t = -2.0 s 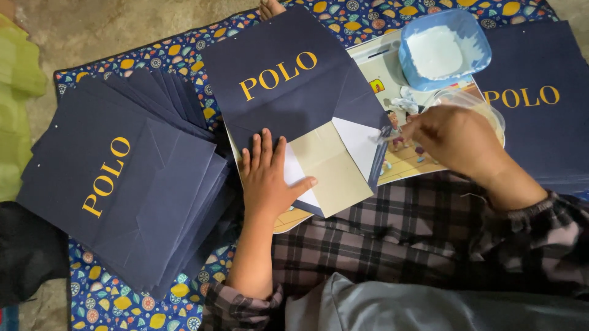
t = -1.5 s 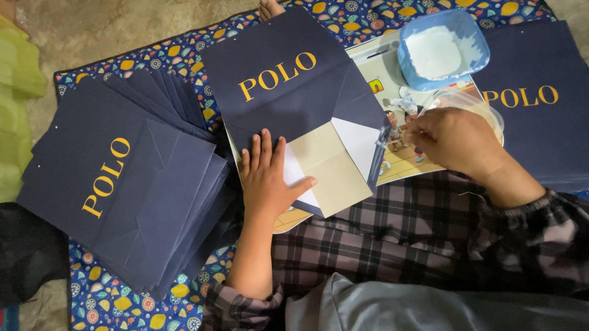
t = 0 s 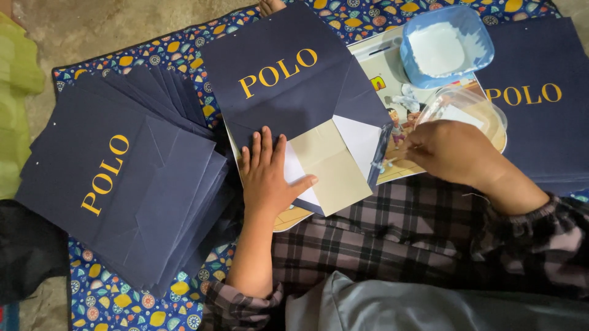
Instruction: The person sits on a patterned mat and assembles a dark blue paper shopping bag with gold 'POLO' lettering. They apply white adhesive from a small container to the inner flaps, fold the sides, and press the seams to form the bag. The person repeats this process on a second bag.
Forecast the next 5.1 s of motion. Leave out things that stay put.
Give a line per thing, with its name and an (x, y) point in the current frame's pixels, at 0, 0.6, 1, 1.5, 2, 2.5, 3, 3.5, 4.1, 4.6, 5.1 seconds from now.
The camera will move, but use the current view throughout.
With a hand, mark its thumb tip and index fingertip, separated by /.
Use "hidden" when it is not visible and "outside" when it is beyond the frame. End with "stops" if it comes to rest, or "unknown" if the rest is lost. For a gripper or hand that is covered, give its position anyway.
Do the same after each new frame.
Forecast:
thin glue applicator stick: (391, 160) (387, 197) (399, 126) (393, 136) (381, 168) (456, 52) (464, 40) (458, 65) (366, 184) (344, 205) (386, 180)
right hand: (407, 153)/(412, 153) (402, 185)/(394, 190) (419, 123)/(414, 122) (416, 127)/(408, 138) (401, 162)/(397, 166) (482, 43)/(471, 43) (487, 37)/(483, 37) (478, 61)/(475, 63) (382, 173)/(377, 177) (348, 204)/(354, 199) (400, 177)/(401, 172)

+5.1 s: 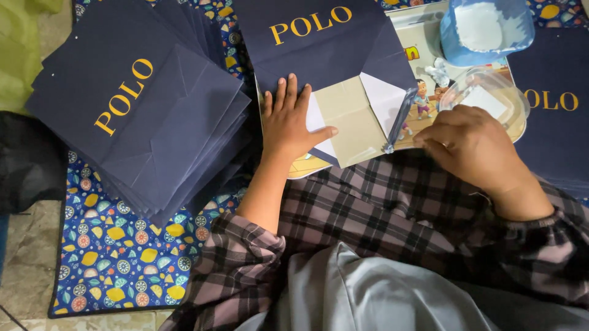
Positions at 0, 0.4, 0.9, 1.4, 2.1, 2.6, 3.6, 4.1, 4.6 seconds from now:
thin glue applicator stick: (405, 144) (381, 151) (393, 142) (353, 158) (359, 162) (395, 144) (341, 156) (337, 148) (306, 140)
left hand: (336, 133)/(306, 87) (336, 133)/(306, 86) (335, 130)/(306, 86) (336, 131)/(305, 86) (336, 131)/(305, 86) (336, 129)/(306, 85) (321, 119)/(308, 86) (310, 136)/(309, 97) (308, 134)/(320, 90)
right hand: (420, 142)/(422, 138) (390, 149)/(394, 146) (408, 137)/(407, 139) (362, 160)/(368, 159) (367, 163)/(374, 161) (408, 140)/(415, 140) (350, 153)/(356, 152) (353, 141)/(349, 146) (317, 135)/(315, 139)

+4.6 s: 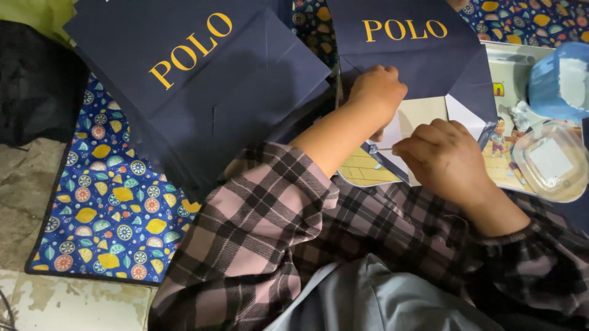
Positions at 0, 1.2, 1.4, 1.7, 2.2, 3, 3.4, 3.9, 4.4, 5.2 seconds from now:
thin glue applicator stick: (386, 149) (382, 138) (387, 142) (407, 153) (398, 148) (448, 164) (441, 179) (442, 167) (414, 153) (466, 181)
left hand: (371, 141)/(394, 99) (380, 99)/(400, 90) (375, 110)/(396, 91) (376, 143)/(395, 93) (374, 140)/(395, 90) (371, 138)/(390, 91) (372, 138)/(390, 93) (374, 138)/(392, 92) (379, 138)/(393, 90) (372, 139)/(389, 92)
right hand: (400, 147)/(398, 150) (386, 134)/(389, 140) (392, 142)/(397, 147) (412, 152)/(414, 151) (406, 150)/(402, 153) (443, 159)/(440, 159) (440, 189)/(437, 183) (432, 169)/(435, 166) (407, 152)/(413, 152) (452, 177)/(451, 177)

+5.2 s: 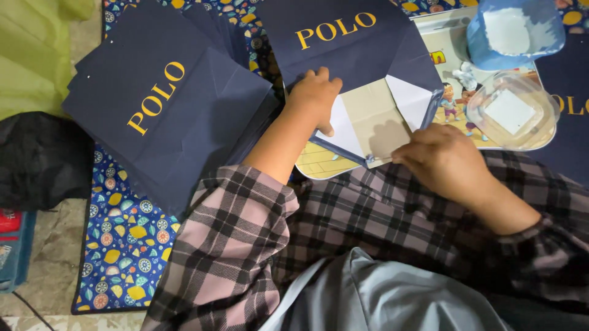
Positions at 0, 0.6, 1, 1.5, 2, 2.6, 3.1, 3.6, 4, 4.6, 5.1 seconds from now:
navy POLO paper bag: (351, 65) (351, 67) (351, 66) (351, 67) (350, 72) (354, 81) (350, 74) (348, 65) (345, 61) stops
thin glue applicator stick: (385, 158) (412, 155) (399, 159) (409, 145) (507, 109) stops
crumpled white wiping cloth: (466, 75) (466, 75) (466, 75) (466, 75) (466, 75) (466, 75) (466, 75) (445, 85) (387, 102) (413, 119) (400, 114)
left hand: (329, 137)/(334, 91) (330, 138)/(333, 93) (330, 137)/(332, 93) (330, 138)/(332, 95) (326, 146)/(328, 108) (340, 149)/(342, 117) (334, 153)/(344, 130) (327, 133)/(326, 121) (328, 131)/(332, 111) stops
right hand: (396, 156)/(396, 156) (423, 154)/(424, 155) (414, 158)/(414, 157) (428, 144)/(426, 144) (527, 114)/(528, 107) (384, 216)/(385, 182) (360, 139)/(362, 123) (442, 85)/(442, 78) (379, 145)/(378, 120) (410, 163)/(403, 134) (408, 128)/(403, 114)

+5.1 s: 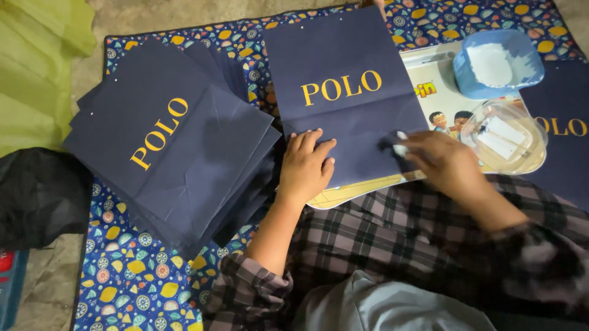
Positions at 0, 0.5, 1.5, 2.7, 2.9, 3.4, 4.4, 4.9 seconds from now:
navy POLO paper bag: (344, 95) (341, 93) (339, 95) (343, 94) (344, 94) (348, 93) (345, 128) (312, 116)
crumpled white wiping cloth: (401, 144) (327, 135) (300, 188) (379, 128) (393, 136) (433, 161) (438, 122) (441, 101)
left hand: (329, 159)/(334, 142) (327, 161)/(319, 120) (309, 145)/(321, 116) (331, 155)/(323, 118) (330, 152)/(322, 117) (322, 146)/(323, 121) (317, 190)/(284, 165) (300, 200)/(265, 165)
right hand: (409, 157)/(404, 143) (335, 156)/(329, 154) (310, 199)/(301, 194) (387, 144)/(377, 135) (399, 160)/(391, 143) (453, 176)/(429, 165) (395, 208)/(402, 167) (385, 202)/(383, 162)

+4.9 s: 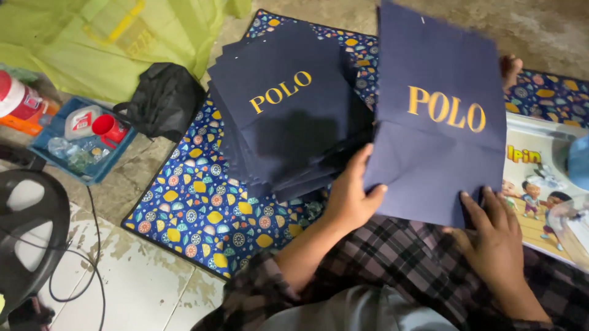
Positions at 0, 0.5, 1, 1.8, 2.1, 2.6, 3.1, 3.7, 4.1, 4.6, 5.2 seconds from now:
navy POLO paper bag: (440, 118) (295, 99) (275, 76) stops
navy POLO paper bag: outside outside outside outside outside outside outside outside outside outside (519, 94)
left hand: (381, 187)/(367, 146) (283, 162)/(250, 142) (266, 179)/(233, 163) outside outside outside outside outside outside outside (382, 135)/(371, 106)
right hand: (447, 232)/(465, 195) (346, 159)/(346, 131) (394, 193)/(395, 167) (549, 243)/(547, 239) (546, 229)/(553, 219) (566, 239)/(558, 239) outside outside outside outside (553, 200)/(549, 192)

